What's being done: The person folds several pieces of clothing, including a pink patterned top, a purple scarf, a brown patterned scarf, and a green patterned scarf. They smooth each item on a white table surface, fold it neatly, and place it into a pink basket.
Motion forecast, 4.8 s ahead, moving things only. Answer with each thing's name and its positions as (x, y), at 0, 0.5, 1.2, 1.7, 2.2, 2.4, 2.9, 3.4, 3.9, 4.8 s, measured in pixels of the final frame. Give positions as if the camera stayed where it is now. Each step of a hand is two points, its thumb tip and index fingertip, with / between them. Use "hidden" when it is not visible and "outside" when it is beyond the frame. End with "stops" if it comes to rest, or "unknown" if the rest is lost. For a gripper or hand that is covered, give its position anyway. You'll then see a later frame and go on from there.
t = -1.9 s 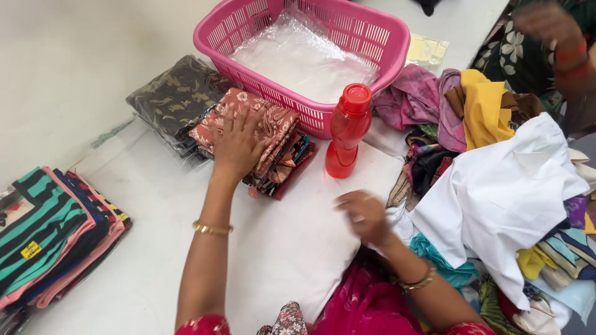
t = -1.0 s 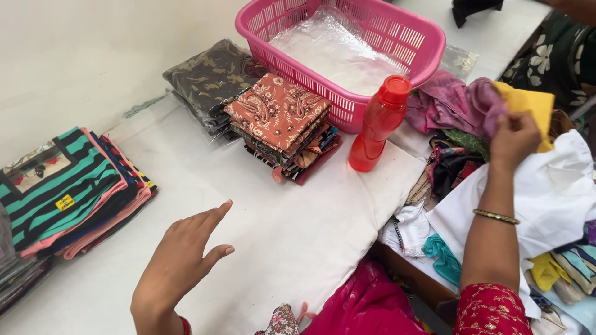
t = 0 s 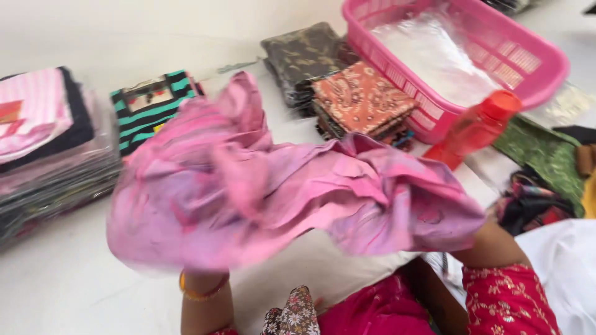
pink and purple marbled cloth: (289, 191) (282, 229) (266, 219) (216, 198) (192, 211) (205, 213) (204, 143) (234, 236) (230, 226) (227, 214)
left hand: (225, 197)/(193, 136) (80, 215)/(62, 203) (263, 275)/(266, 254) (22, 242)/(30, 229) unknown
right hand: (364, 227)/(348, 211) (345, 278)/(333, 265) (360, 223)/(352, 215) (361, 137)/(351, 123) (384, 67)/(376, 65) (313, 58)/(306, 53) (389, 50)/(382, 47) (385, 221)/(377, 216) (326, 176)/(319, 171) (339, 194)/(332, 191)

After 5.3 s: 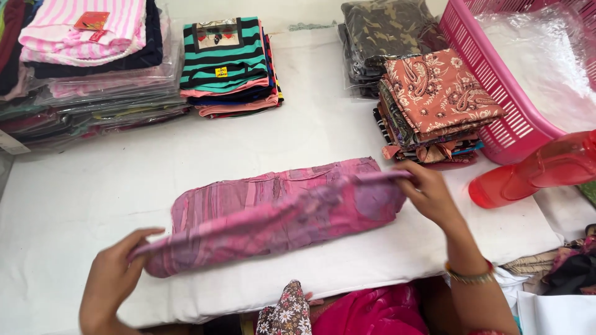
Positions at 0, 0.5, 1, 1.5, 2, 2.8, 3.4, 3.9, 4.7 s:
pink and purple marbled cloth: (277, 216) (281, 202) (282, 200) (281, 202) (274, 189) (273, 182) (270, 181) (294, 175) (302, 173)
left hand: (148, 254)/(159, 227) (209, 196)/(206, 177) (216, 208)/(207, 181) (222, 255)/(240, 216) (142, 203)/(141, 195) (247, 187)/(234, 163) (186, 202)/(159, 202) (232, 180)/(214, 157) (281, 179)/(267, 152)
right hand: (401, 180)/(395, 170) (362, 169)/(360, 148) (355, 199)/(350, 166) (383, 213)/(365, 195) (401, 150)/(396, 143) (307, 172)/(305, 147) (344, 159)/(347, 134) (349, 156)/(353, 129) (351, 158)/(358, 133)

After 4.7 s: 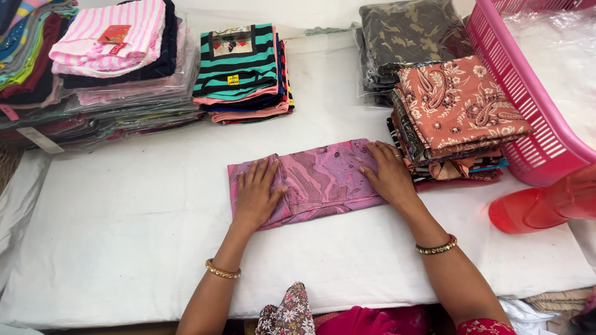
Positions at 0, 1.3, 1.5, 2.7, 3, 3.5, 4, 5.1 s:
pink and purple marbled cloth: (309, 183) (318, 180) (319, 180) (273, 187) (276, 188) (280, 186) (280, 187) (463, 103)
left hand: (288, 189)/(275, 161) (313, 198)/(310, 169) (317, 202)/(314, 171) (243, 159)/(250, 147) (255, 170)/(258, 163) (266, 178)/(240, 157) (262, 186)/(257, 177) (461, 136)/(481, 121)
right hand: (362, 170)/(370, 144) (361, 177)/(374, 140) (358, 182)/(373, 142) (279, 222)/(271, 185) (279, 217)/(271, 182) (291, 200)/(287, 168) (297, 184)/(297, 155) (363, 184)/(368, 171)

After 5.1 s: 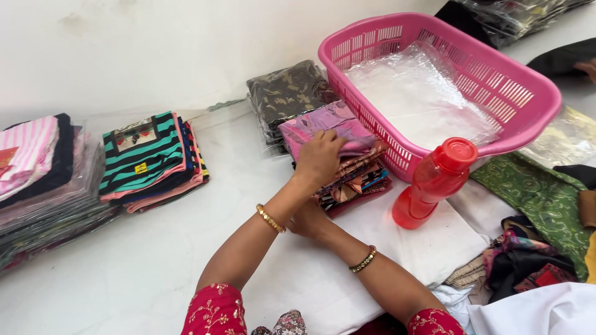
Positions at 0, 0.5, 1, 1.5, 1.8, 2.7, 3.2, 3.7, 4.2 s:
pink and purple marbled cloth: (326, 130) (341, 135) (340, 139) (338, 138) (336, 140) (329, 125) stops
left hand: (336, 155)/(344, 140) (352, 120)/(348, 118) (375, 162)/(371, 132) (371, 146)/(363, 118) (365, 154)/(352, 124) (217, 263)/(214, 225) (220, 255)/(215, 227) (220, 250)/(218, 225) (218, 250)/(216, 225)
right hand: (282, 218)/(282, 204) (280, 221)/(277, 210) (277, 224)/(280, 210) (280, 222)/(275, 211) (277, 225)/(280, 213) (295, 233)/(285, 219) (489, 266)/(484, 244) (540, 261)/(539, 241) (478, 281)/(487, 268)

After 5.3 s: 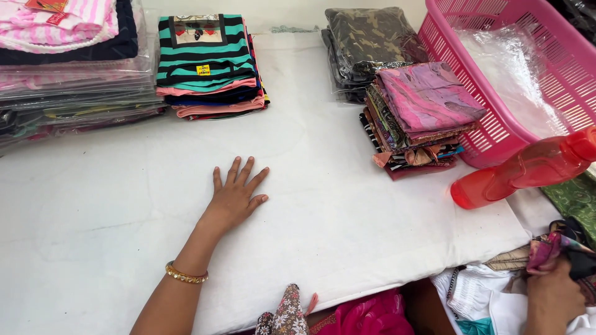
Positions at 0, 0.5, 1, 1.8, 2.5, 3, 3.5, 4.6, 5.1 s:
pink and teal tie-dye cloth: (553, 251) (534, 235) (270, 182) (295, 201) (285, 188) (285, 186) (281, 183) (278, 189) (272, 184)
left hand: (267, 197)/(267, 170) (268, 196)/(268, 170) (258, 179)/(252, 170) (234, 151)/(243, 144) (246, 225)/(253, 202) (252, 218)/(246, 205) (239, 199)/(239, 182) (242, 211)/(245, 197) (236, 186)/(221, 155)
right hand: (534, 271)/(566, 264) (526, 247)/(531, 233) (319, 215)/(305, 196) (324, 160)/(318, 149) (328, 207)/(316, 195) (313, 202)/(314, 195) (310, 184)/(307, 162) (327, 197)/(324, 194) (296, 171)/(305, 152)

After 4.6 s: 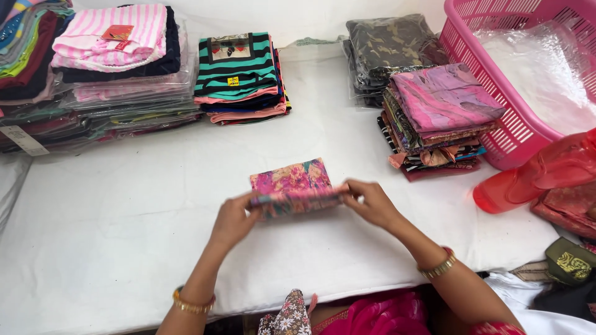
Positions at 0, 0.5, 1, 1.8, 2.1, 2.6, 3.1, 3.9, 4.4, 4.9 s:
pink and teal tie-dye cloth: (293, 189) (290, 185) (292, 194) (449, 90) (454, 93) stops
plain purple cloth: hidden hidden hidden hidden hidden outside outside (363, 193) (344, 196) (291, 227)
brown spiral-patterned cloth: hidden hidden hidden hidden hidden (595, 198) outside (286, 240) (154, 224) (154, 224)
left hand: (262, 209)/(265, 196) (258, 186)/(245, 157) (280, 198)/(278, 152) (400, 106)/(398, 109) (385, 130)/(378, 117) (309, 188)/(311, 179) (307, 196)/(308, 188) (309, 259)/(329, 241) (224, 197)/(226, 171) (284, 168)/(291, 163)
right hand: (342, 198)/(340, 196) (315, 173)/(323, 156) (316, 179)/(315, 173) (501, 62)/(519, 42) (483, 165)/(484, 164) (573, 207)/outside outside (389, 182)/(389, 163) (370, 191)/(354, 186) (414, 140)/(407, 128)

